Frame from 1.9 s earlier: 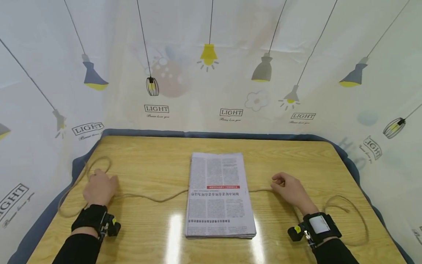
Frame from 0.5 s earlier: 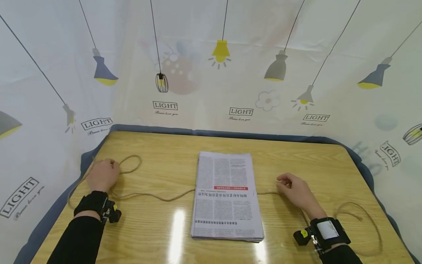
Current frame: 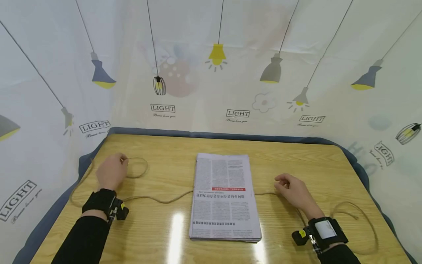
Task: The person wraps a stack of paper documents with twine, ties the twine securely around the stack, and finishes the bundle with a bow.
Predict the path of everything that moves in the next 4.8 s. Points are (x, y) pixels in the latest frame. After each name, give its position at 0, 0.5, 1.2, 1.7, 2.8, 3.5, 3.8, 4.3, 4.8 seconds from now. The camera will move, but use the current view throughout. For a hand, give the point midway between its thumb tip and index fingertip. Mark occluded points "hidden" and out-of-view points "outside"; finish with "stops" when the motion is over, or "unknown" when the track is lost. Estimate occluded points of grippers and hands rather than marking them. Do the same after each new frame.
length of tan twine: (178, 198) (178, 200) (187, 196) (189, 195) (223, 174) (225, 175) (226, 176) (226, 178) (226, 180)
left hand: (132, 158) (175, 142) (219, 152) (221, 149) (192, 164) (190, 166) (189, 166) (191, 168) (191, 169)
right hand: (273, 179) (265, 174) (221, 153) (250, 143) (363, 163) (278, 166) (276, 179) (296, 180) (299, 179)

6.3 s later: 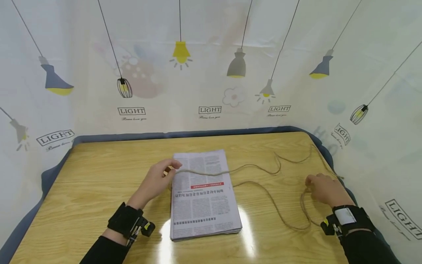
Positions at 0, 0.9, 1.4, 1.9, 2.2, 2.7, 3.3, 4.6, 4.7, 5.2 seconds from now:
length of tan twine: (208, 174) (209, 174) (209, 175) (209, 174) (209, 175) (218, 173) (211, 174) (209, 174) stops
right hand: (304, 184) (269, 172) (284, 185) (278, 164) (259, 153) (221, 151) (216, 155) (225, 153) (220, 153) (219, 149)

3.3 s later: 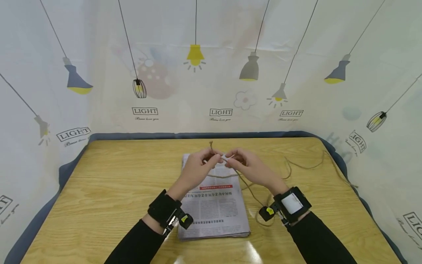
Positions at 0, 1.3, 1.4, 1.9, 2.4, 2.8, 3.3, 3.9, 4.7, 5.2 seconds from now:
length of tan twine: (221, 176) (218, 176) (218, 176) (217, 176) (217, 183) (207, 170) (206, 173) (212, 175) (212, 175) (212, 182)
left hand: (221, 155) (206, 146) (210, 149) (199, 160) (199, 173) (203, 169) (205, 168) (203, 168) (183, 176) (133, 197)
right hand: (227, 157) (235, 155) (230, 156) (229, 151) (222, 155) (209, 166) (205, 173) (231, 160) (255, 166) (261, 168)

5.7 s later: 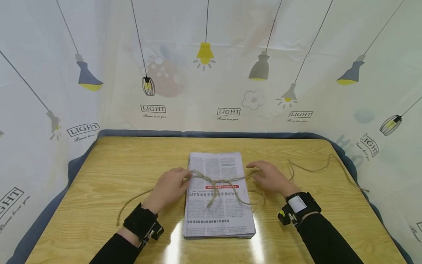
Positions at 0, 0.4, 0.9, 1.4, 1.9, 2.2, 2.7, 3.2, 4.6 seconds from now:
left hand: (192, 177) (201, 180) (163, 187) (132, 195) (185, 194) (187, 194) (182, 188) (163, 201) (152, 189)
right hand: (248, 169) (241, 177) (249, 173) (254, 170) (242, 177) (247, 172) (255, 166) (258, 166) (267, 166)

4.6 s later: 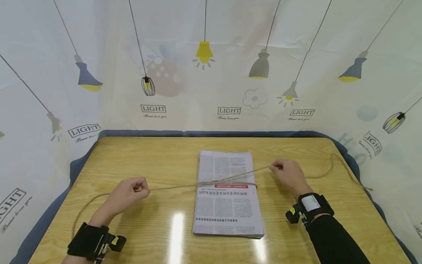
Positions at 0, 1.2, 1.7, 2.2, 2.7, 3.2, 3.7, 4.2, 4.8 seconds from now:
stack of newspapers: (228, 191) (226, 192) (223, 188) (224, 183) (223, 183) (223, 184) (224, 187) (223, 193) (224, 193)
length of tan twine: (220, 182) (220, 181) (215, 174) (219, 167) (221, 170) (222, 173) (222, 181) stops
left hand: (152, 189) (192, 224) (179, 193) (186, 173) (189, 174) (185, 186) (173, 183) (170, 187) (180, 185)
right hand: (268, 165) (245, 158) (258, 172) (260, 192) (259, 193) (261, 181) (263, 180) (264, 185) (258, 178)

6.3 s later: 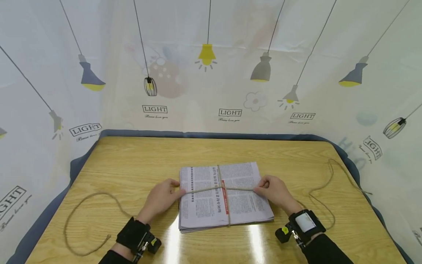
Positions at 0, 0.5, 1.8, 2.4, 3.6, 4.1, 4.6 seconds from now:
left hand: (184, 185) (185, 185) (187, 189) (188, 190) (187, 185) (180, 182) (171, 184)
right hand: (255, 185) (256, 183) (252, 183) (254, 184) (261, 185) (264, 186) (271, 184)

